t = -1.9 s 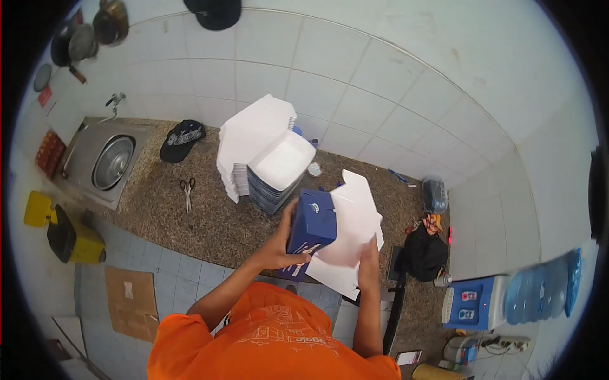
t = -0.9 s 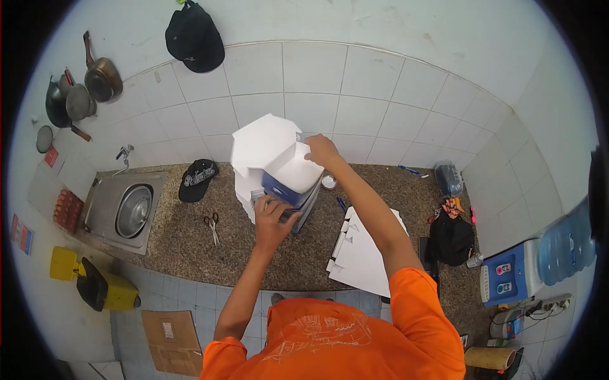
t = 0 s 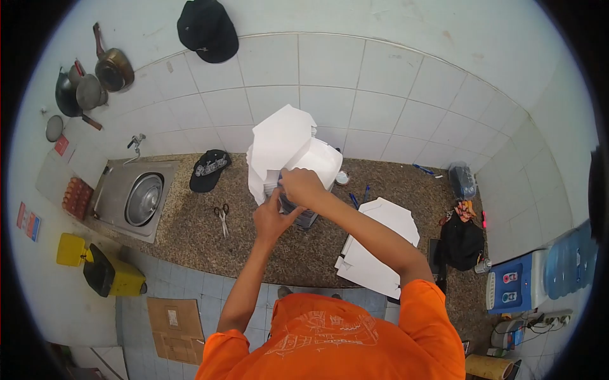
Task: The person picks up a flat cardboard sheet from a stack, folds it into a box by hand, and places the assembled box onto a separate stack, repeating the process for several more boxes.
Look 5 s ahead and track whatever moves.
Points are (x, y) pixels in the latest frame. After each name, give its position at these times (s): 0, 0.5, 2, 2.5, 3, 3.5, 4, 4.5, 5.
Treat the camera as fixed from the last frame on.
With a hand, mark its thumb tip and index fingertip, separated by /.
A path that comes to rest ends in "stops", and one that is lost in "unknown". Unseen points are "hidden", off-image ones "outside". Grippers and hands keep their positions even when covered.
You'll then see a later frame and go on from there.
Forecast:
blue and white cardboard box: (303, 157) (293, 165) (301, 166) stops
blue and white cardboard box: (378, 249) (378, 249) (399, 247) (392, 250) (404, 240) (416, 240) (423, 236) (429, 227) (419, 225)
left hand: (304, 208)/(282, 189) (311, 209)/(291, 190) (351, 244)/(353, 240) (364, 246)/(363, 244) (381, 248)/(377, 242) (388, 235)/(390, 233) (395, 233)/(397, 232) (399, 229)/(405, 231) (397, 245)/(400, 243)
right hand: (282, 186)/(290, 181) (294, 152)/(305, 151) (393, 256)/(393, 259) (383, 278)/(388, 272) (354, 292)/(377, 256) (404, 261)/(409, 245) (396, 264)/(405, 251) (404, 258)/(415, 242) (410, 257)/(412, 245)

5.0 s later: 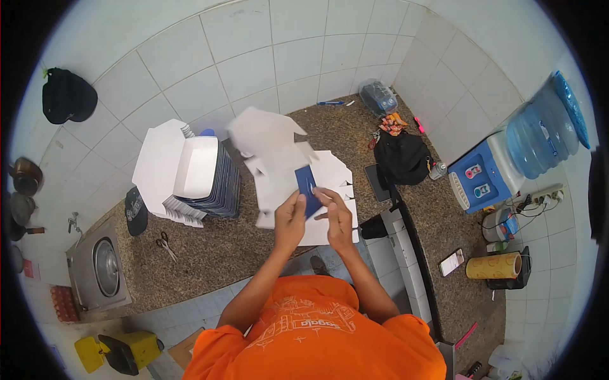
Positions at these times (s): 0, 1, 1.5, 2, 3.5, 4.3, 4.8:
blue and white cardboard box: (287, 177) (277, 243) (266, 237) (270, 260) (264, 208) (267, 209) (281, 225)
left hand: (304, 199)/(310, 195) (270, 230)/(269, 213) (219, 247)/(246, 219) (277, 267)/(281, 265) (259, 204)/(259, 201) (266, 215)/(279, 213) (265, 247)/(270, 214)
right hand: (326, 205)/(323, 191) (277, 251)/(276, 234) (295, 228)/(299, 200) (282, 225)/(274, 218) (280, 237)/(272, 222) (280, 217)/(290, 210) (305, 174)/(289, 187)

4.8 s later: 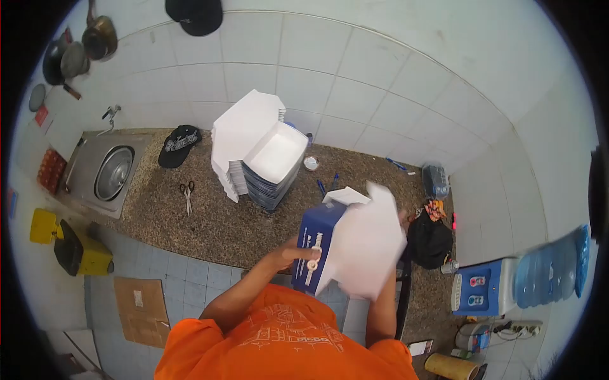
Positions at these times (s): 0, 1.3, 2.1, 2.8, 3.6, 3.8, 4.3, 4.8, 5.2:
blue and white cardboard box: (341, 247) (267, 141) (268, 141) (260, 143) (268, 148) stops
blue and white cardboard box: (362, 227) (362, 227) (362, 227) (362, 227) (362, 227) (348, 231) (359, 226) (360, 227) (378, 223)
left hand: (315, 258)/(325, 232) (272, 187)/(263, 184) (269, 188)/(251, 176) (272, 191)/(252, 167) (279, 192)/(281, 178) (283, 207)/(284, 193) (308, 235)/(311, 232) (326, 228)/(326, 228) (338, 240)/(329, 216)
right hand: (383, 219)/(359, 221) (286, 134)/(288, 116) (260, 176)/(266, 169) (257, 134)/(267, 135) (316, 219)/(322, 203) (325, 279)/(327, 252) (348, 256)/(353, 258) (343, 262)/(348, 256) (363, 261)/(372, 252)

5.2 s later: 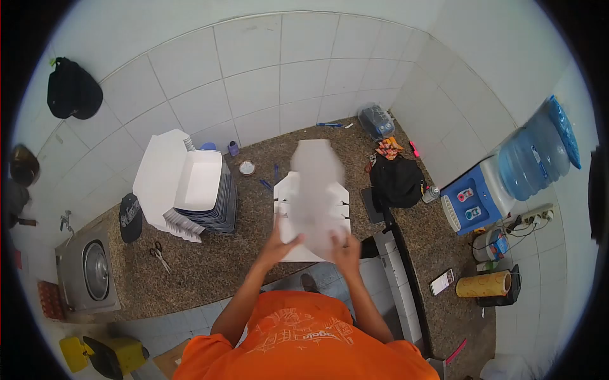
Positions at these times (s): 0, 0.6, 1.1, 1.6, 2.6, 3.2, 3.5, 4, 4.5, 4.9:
blue and white cardboard box: (316, 201) (307, 205) (309, 199) (307, 273) (290, 231) (288, 285) (276, 276) (270, 226) (271, 225) (295, 260)
left hand: (295, 231)/(277, 212) (314, 207)/(315, 204) (317, 209)/(328, 212) (301, 256)/(307, 256) (264, 263)/(263, 240) (287, 278)/(293, 280) (275, 265)/(281, 263) (264, 227)/(269, 225) (282, 225)/(292, 236) (256, 265)/(264, 235)
right hand: (328, 239)/(334, 225) (334, 233)/(332, 215) (327, 224)/(331, 206) (323, 249)/(318, 240) (329, 232)/(333, 219) (291, 274)/(280, 263) (283, 259)/(275, 251) (280, 262)/(280, 253) (289, 235)/(294, 226) (303, 241)/(308, 222)

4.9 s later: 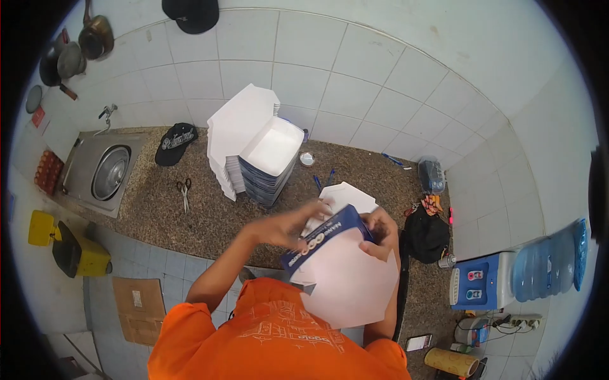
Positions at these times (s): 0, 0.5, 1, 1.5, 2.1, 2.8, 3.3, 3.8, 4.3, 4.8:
blue and white cardboard box: (338, 256) (308, 216) (280, 140) (261, 132) (261, 134) (257, 136) (263, 142) stops
blue and white cardboard box: (348, 201) (348, 201) (348, 201) (348, 201) (348, 201) (348, 201) (348, 201) (345, 227) (359, 217) (356, 217)
left hand: (307, 243)/(322, 222) (273, 237)/(294, 215) (279, 187)/(270, 165) (268, 182)/(259, 180) (264, 182)/(247, 172) (267, 189)/(244, 163) (272, 189)/(276, 177) (267, 245)/(270, 233) (302, 233)/(305, 232) (319, 219)/(322, 220)
right hand: (357, 242)/(368, 229) (340, 204)/(346, 193) (285, 135)/(286, 127) (283, 129)/(286, 115) (260, 174)/(266, 168) (248, 138)/(257, 138) (283, 115)/(285, 115) (324, 272)/(321, 244) (348, 244)/(356, 249) (336, 255)/(341, 245)

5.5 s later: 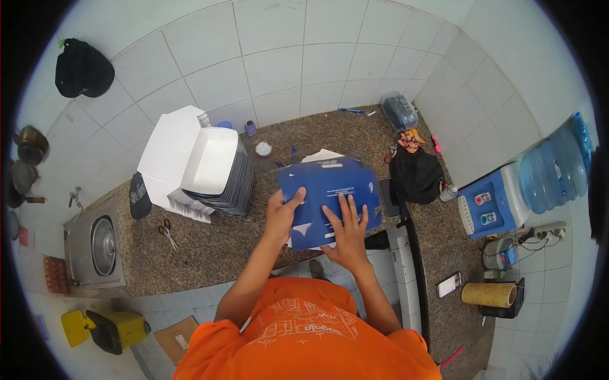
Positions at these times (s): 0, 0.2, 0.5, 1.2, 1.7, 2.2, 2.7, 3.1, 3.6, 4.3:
blue and white cardboard box: (328, 200) (304, 197) (312, 178) (333, 213) (291, 251) (271, 255) (276, 224) (279, 269) (272, 265) (274, 218)
left hand: (302, 188)/(305, 185) (312, 185)/(314, 184) (323, 182)/(333, 183) (309, 215)/(315, 213) (281, 244)/(278, 222) (272, 236)/(267, 212) (256, 260)/(261, 238) (286, 271)/(294, 270) (272, 250)/(280, 255) (284, 203)/(292, 206)
right hand: (334, 232)/(329, 204) (341, 221)/(352, 202) (346, 201)/(346, 184) (349, 212)/(343, 201) (316, 241)/(303, 229) (274, 267)/(274, 238) (322, 214)/(320, 204) (283, 257)/(273, 245) (274, 244)/(269, 241) (300, 227)/(300, 209)

